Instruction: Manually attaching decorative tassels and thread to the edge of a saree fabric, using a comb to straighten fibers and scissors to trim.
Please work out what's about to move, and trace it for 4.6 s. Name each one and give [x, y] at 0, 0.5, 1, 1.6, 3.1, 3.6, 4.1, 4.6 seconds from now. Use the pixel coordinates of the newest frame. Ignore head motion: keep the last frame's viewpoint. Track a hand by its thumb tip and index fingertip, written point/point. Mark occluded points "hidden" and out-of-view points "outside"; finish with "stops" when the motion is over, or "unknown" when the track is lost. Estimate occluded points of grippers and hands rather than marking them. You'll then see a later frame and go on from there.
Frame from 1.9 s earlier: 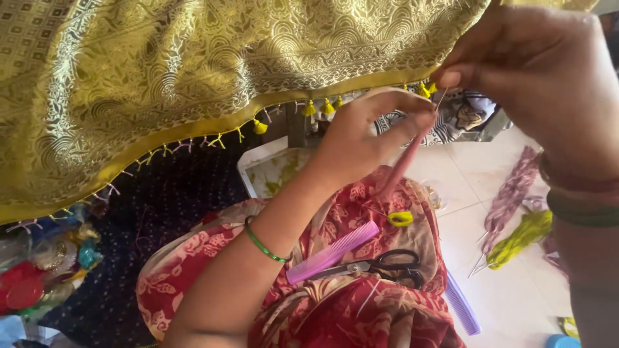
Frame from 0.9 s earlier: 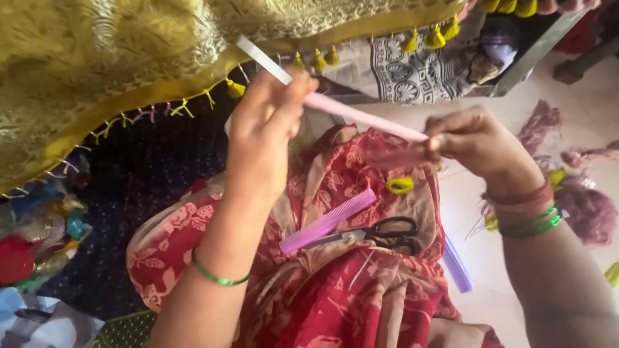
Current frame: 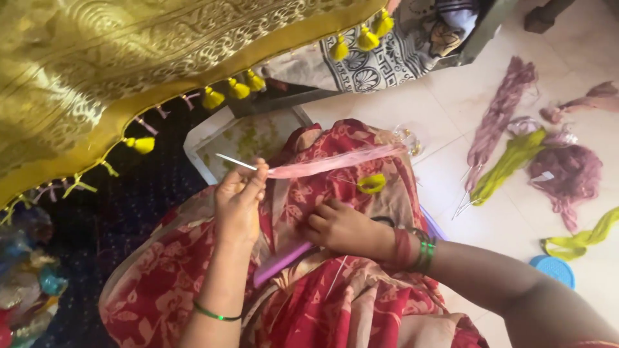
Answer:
pink plastic comb: [293, 255] [403, 150] [444, 129] [427, 132] [406, 137] [413, 142] [388, 158] [419, 141]
bundle of pink silk thread: [337, 161] [339, 167] [340, 169] [326, 176] [322, 180] [320, 181] [317, 185] [316, 186]
left hand: [262, 172]/[259, 173] [276, 176]/[278, 182] [273, 201]/[271, 207] [253, 211]/[252, 215] [251, 219]/[249, 222] [249, 219]/[247, 223] [247, 220]/[245, 224] [243, 221]/[239, 228]
right hand: [320, 243]/[310, 229] [431, 170]/[433, 167] [448, 158]/[447, 154] [435, 159]/[436, 153] [422, 169]/[427, 163] [425, 169]/[428, 162] [420, 175]/[422, 168] [431, 169]/[434, 163]

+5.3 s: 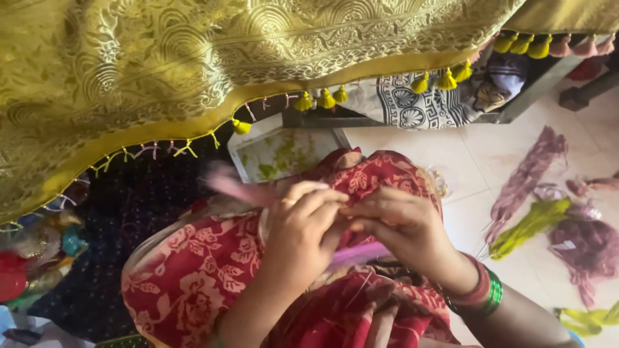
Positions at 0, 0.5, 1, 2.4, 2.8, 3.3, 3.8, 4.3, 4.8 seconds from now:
bundle of pink silk thread: [253, 193] [498, 154] hidden [417, 127] hidden hidden hidden hidden [421, 133]
gold brocade saree: [232, 53] [232, 53] [257, 31] [268, 34] [265, 36] [265, 37] [265, 35] [267, 21] [270, 16]
left hand: [336, 222]/[335, 216] [395, 192]/[389, 186] [386, 102]/[388, 89] [402, 127]/[408, 120] [403, 127]/[413, 118] [403, 128]/[413, 119] [409, 132]/[413, 123] [409, 136]/[411, 129] [424, 111]/[442, 120]

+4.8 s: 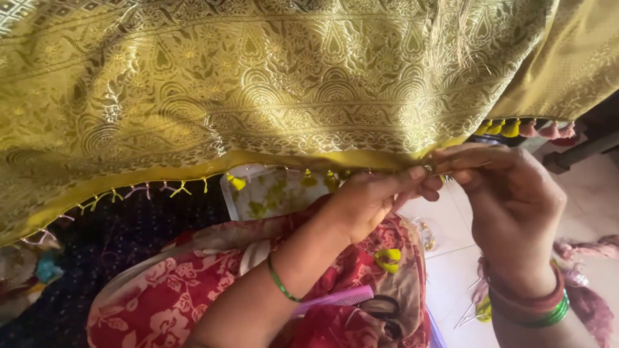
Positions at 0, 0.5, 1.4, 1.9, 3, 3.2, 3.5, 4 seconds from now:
bundle of pink silk thread: [411, 193] [445, 157] [507, 133] [419, 220] [407, 180] [399, 177] [391, 188] [389, 184]
gold brocade saree: [280, 87] [283, 87] [282, 79] [286, 80] [297, 72] [293, 73] stops
left hand: [416, 172]/[432, 181] [425, 170]/[432, 182] [398, 163]/[401, 169] [395, 171]/[406, 161] [403, 160]/[410, 166] [400, 155]/[404, 161] [401, 156]/[403, 164] [403, 156]/[408, 166]
right hand: [462, 167]/[459, 157] [480, 143]/[494, 143] unknown

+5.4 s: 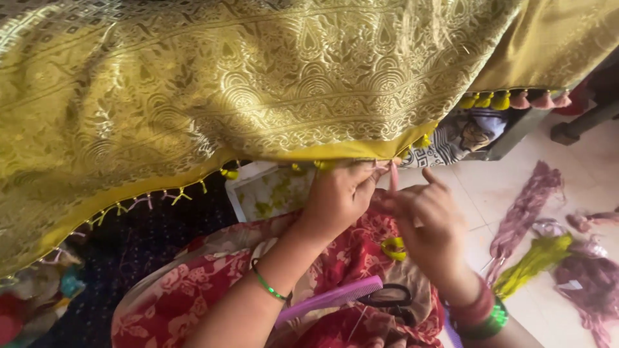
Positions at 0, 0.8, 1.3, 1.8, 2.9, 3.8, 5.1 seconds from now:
pink plastic comb: [331, 299] [331, 299] [331, 299] [318, 293] [432, 189] [386, 255] [331, 276]
bundle of pink silk thread: [394, 180] [384, 168] [368, 179] [362, 177] [372, 173] [376, 157] [375, 168]
gold brocade saree: [271, 85] [262, 87] [254, 126] [251, 96] [256, 77] [256, 83] [259, 87]
left hand: [376, 168]/[386, 160] [373, 162]/[376, 158] [385, 156]/[395, 157] [375, 143]/[379, 162] [381, 145]/[388, 155] [379, 151]/[387, 157] [380, 175]/[372, 163]
right hand: [393, 204]/[393, 196] [391, 157]/[378, 165] [357, 267]/[346, 265] [339, 288]/[324, 274] [430, 179]/[412, 180] [391, 274]/[381, 260] [388, 155]/[380, 161]

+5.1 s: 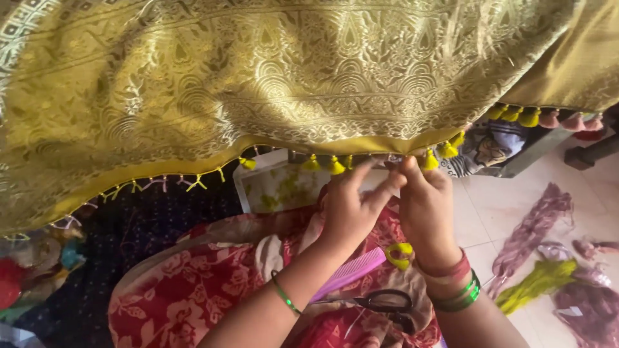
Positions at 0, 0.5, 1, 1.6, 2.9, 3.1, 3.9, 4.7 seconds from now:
bundle of pink silk thread: [396, 170] [411, 174] [399, 162] [395, 166] [395, 171] [398, 173] hidden [393, 165]
needle with fine gold thread: [510, 61] [510, 61] [483, 78] hidden [426, 184] [412, 149] hidden [397, 165]
left hand: [402, 177]/[395, 165] [404, 163]/[412, 163] [398, 161]/[403, 158] [392, 163]/[399, 161] [399, 176]/[397, 177] [399, 176]/[398, 178] [383, 161]/[382, 152] [388, 168]/[391, 164]
right hand: [409, 159]/[399, 164] [424, 179]/[418, 184] [471, 92]/[478, 99] outside [429, 187]/[431, 188] [422, 145]/[420, 138] [378, 130]/[374, 120] [404, 171]/[405, 161]

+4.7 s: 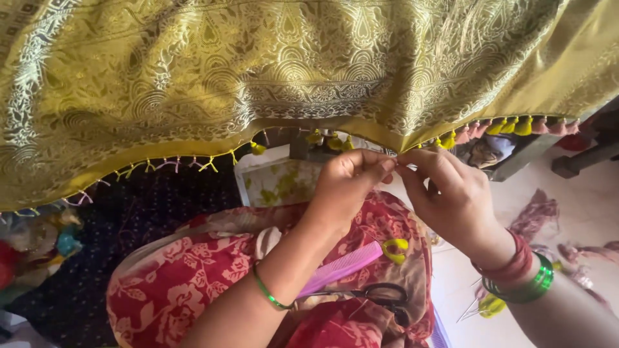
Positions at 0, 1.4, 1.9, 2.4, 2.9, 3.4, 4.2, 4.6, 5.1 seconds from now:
needle with fine gold thread: [399, 163] hidden [407, 142] [404, 161] [441, 157] [405, 183] [408, 123] hidden hidden
left hand: [389, 166]/[392, 163] [388, 169]/[391, 164] [392, 168]/[391, 166] [389, 173]/[392, 166] [392, 173]/[391, 168] [386, 170]/[387, 163] [393, 168]/[392, 165] [399, 173]/[398, 165] [385, 152]/[381, 163]
right hand: [405, 170]/[408, 159] [406, 152]/[389, 145] [417, 150]/[409, 138] [411, 175]/[415, 160] [448, 165]/[454, 153] [425, 190]/[413, 182] [418, 144]/[408, 131] [418, 171]/[414, 165] [410, 165]/[405, 164]

